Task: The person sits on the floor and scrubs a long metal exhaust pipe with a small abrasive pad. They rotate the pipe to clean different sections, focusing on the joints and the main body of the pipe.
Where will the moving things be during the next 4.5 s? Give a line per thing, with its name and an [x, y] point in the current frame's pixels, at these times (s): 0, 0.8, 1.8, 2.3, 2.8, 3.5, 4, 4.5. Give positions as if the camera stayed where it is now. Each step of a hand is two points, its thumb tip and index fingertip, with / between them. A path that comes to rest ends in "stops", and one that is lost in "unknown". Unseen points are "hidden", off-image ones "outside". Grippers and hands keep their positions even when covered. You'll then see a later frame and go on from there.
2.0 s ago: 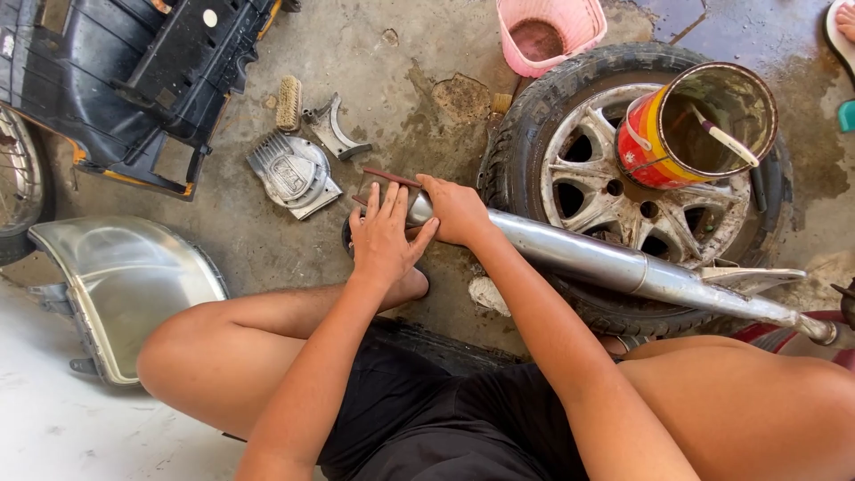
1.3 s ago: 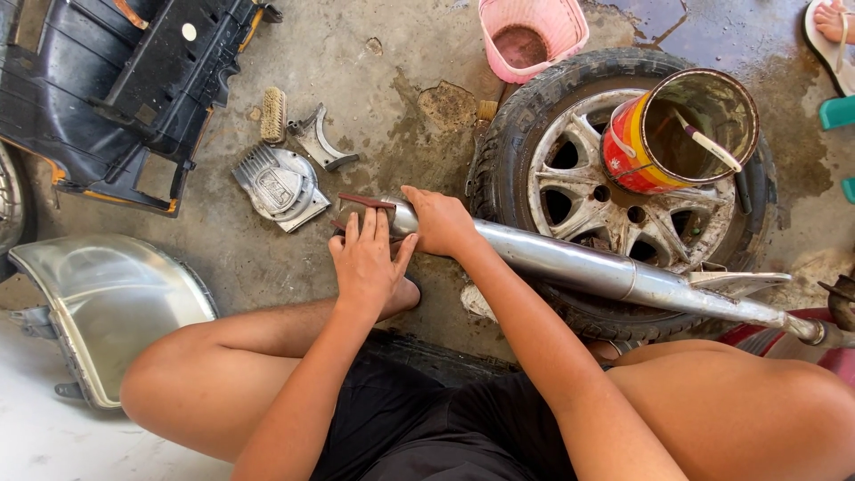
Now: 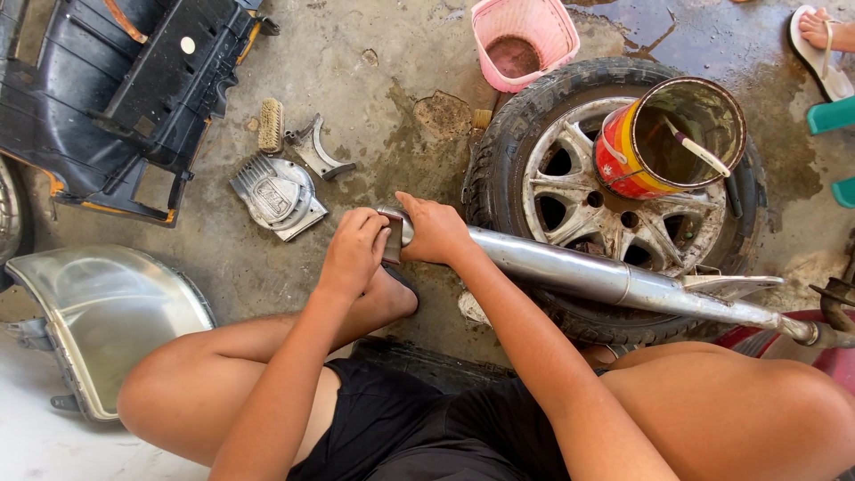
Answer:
small reddish-brown abrasive pad: [387, 227] [367, 219] [372, 209] [369, 212] [369, 214] [372, 249] [372, 214] [367, 222]
left hand: [389, 229]/[387, 225] [391, 235]/[380, 213] [402, 211]/[388, 203] [402, 214]/[388, 204] [404, 217]/[385, 204] [398, 271]/[376, 241] [402, 224]/[387, 208] [403, 241]/[382, 215]
right hand: [398, 252]/[397, 197] [390, 257]/[399, 176] [392, 257]/[401, 173] [392, 257]/[401, 178] [394, 257]/[402, 183] stops

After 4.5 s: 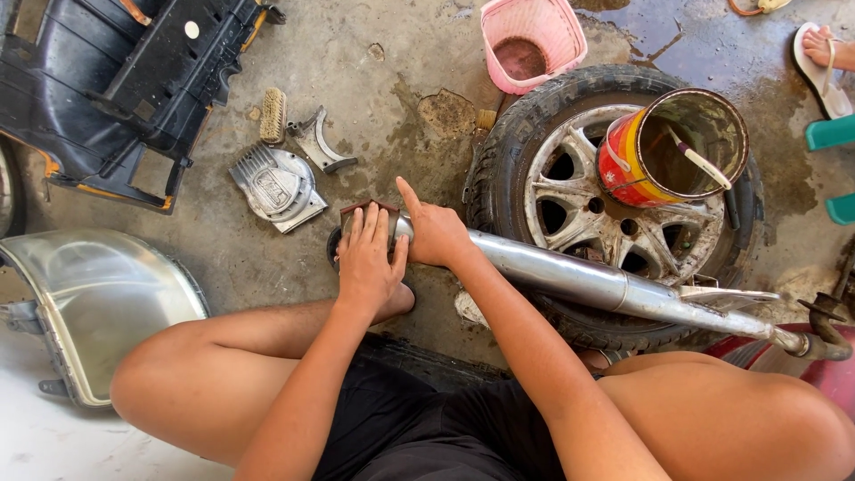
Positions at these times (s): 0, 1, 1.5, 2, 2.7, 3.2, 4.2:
small reddish-brown abrasive pad: [367, 218] [365, 246] [371, 210] [377, 209] [374, 207] stops
left hand: [403, 238]/[383, 211] [393, 279]/[379, 243] [396, 231]/[390, 209] [411, 201]/[388, 209] [404, 205]/[390, 210] [407, 195]/[385, 219] [414, 216]/[379, 215]
right hand: [401, 247]/[401, 181] [391, 264]/[399, 181] [393, 255]/[401, 184] [386, 258]/[399, 182] stops

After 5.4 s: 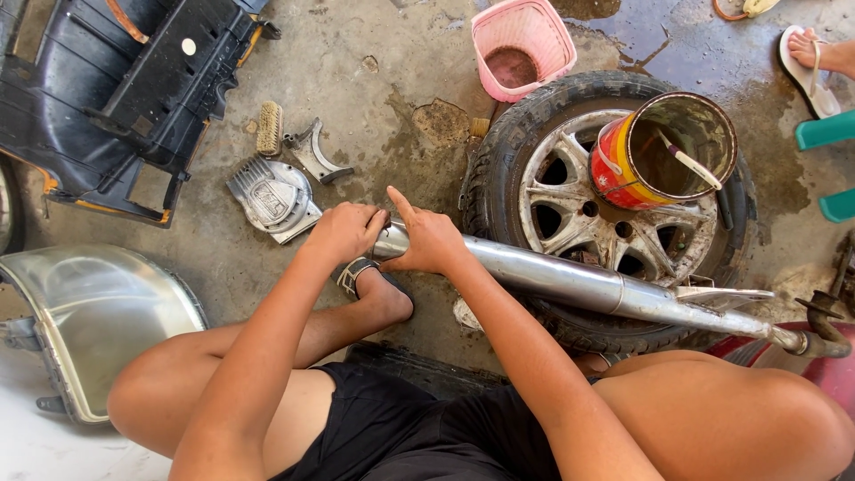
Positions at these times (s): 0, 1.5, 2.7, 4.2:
long chrome exhaust pipe: [596, 287] [598, 291] [597, 290] [576, 287]
small reddish-brown abrasive pad: hidden hidden [367, 222] [357, 238]
left hand: [384, 215]/[375, 222] [414, 213]/[378, 231] [419, 239]/[378, 220] [375, 259]/[358, 226]

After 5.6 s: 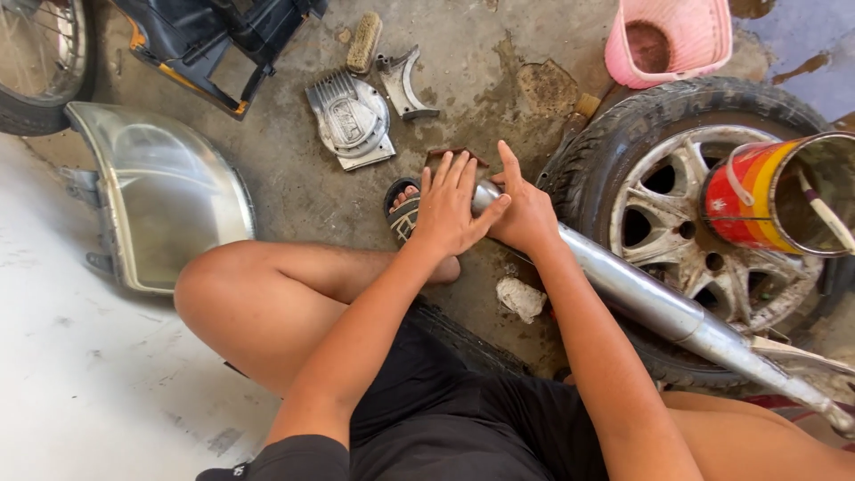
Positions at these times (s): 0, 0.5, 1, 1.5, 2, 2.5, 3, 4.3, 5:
small reddish-brown abrasive pad: [453, 163] [453, 178] [453, 192] [455, 214] [444, 207] [452, 204] hidden [447, 192] hidden
left hand: [508, 205]/[474, 162] [517, 181]/[473, 184] [497, 241]/[457, 187] [445, 193]/[438, 189] [415, 183]/[463, 182] [446, 166]/[468, 171] [440, 156]/[465, 155] [485, 193]/[433, 176] [515, 181]/[471, 174]
right hand: [480, 216]/[503, 143] [465, 224]/[508, 139] [470, 225]/[503, 142] [473, 216]/[493, 154] [463, 224]/[491, 153] [461, 214]/[490, 152] [472, 190]/[492, 151] [483, 187]/[489, 154] [525, 162]/[527, 140]

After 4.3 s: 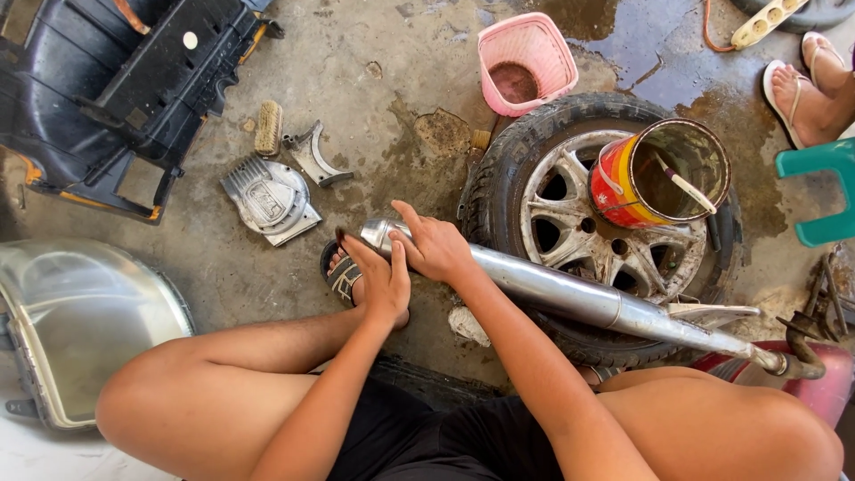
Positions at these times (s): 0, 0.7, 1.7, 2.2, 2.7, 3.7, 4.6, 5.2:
long chrome exhaust pipe: [594, 305] [596, 307] [600, 306] [596, 309] [609, 309] [587, 304] [572, 306] [581, 305]
small reddish-brown abrasive pad: [363, 249] hidden [444, 234] [570, 280] [546, 279] [580, 299] [627, 310] [606, 305]
left hand: [396, 240]/[348, 237] [420, 224]/[387, 225] [467, 313]/[465, 242] [595, 358]/[593, 291] [567, 326]/[588, 287] [577, 365]/[623, 325] [613, 379]/[654, 341] [596, 379]/[639, 339]
right hand: [394, 236]/[394, 205] [425, 205]/[424, 185] [649, 314]/[668, 285] [651, 334]/[670, 291] [750, 267]/[741, 266] [780, 283]/[744, 300] [738, 298]/[728, 315] [810, 219]/[797, 220]

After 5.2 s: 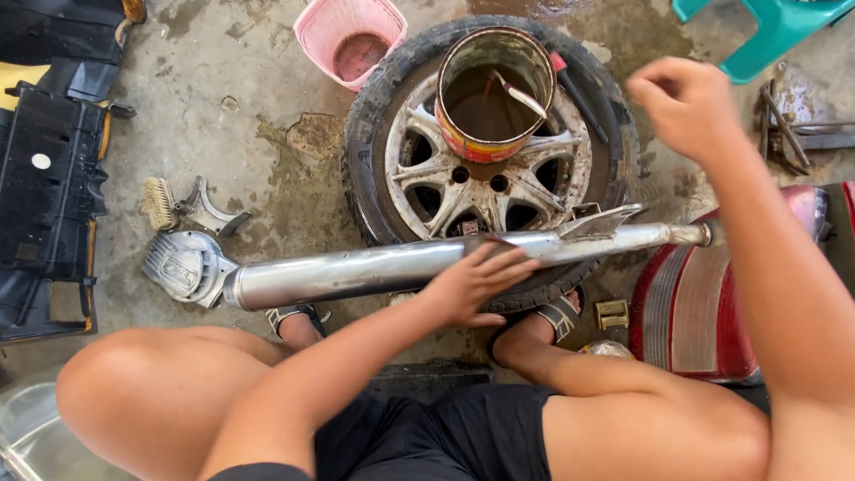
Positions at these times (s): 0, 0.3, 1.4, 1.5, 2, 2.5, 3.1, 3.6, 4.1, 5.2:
long chrome exhaust pipe: [468, 259] [479, 256] [475, 255] [479, 257] [484, 257] [481, 255] [485, 257] [476, 258] [481, 258] [469, 188]
small reddish-brown abrasive pad: [492, 250] [516, 248] [470, 247] [503, 244] [454, 242] [368, 248] [394, 254] [383, 254] [305, 259] [283, 211]
left hand: [504, 327]/[533, 272] [521, 318]/[552, 267] [481, 310]/[513, 269] [517, 309]/[546, 265] [482, 321]/[492, 251] [428, 297]/[406, 235] [452, 309]/[423, 245] [457, 309]/[414, 243] [352, 304]/[346, 252] [342, 232]/[318, 186]
right hand: [634, 82]/[629, 87] [479, 91]/[483, 109] [596, 160]/[596, 175] [589, 164]/[597, 179] [563, 176]/[582, 197] [563, 166]/[582, 188] [545, 184]/[587, 195] [486, 231]/[518, 219] [542, 277]/[520, 234] [533, 205]/[520, 159]

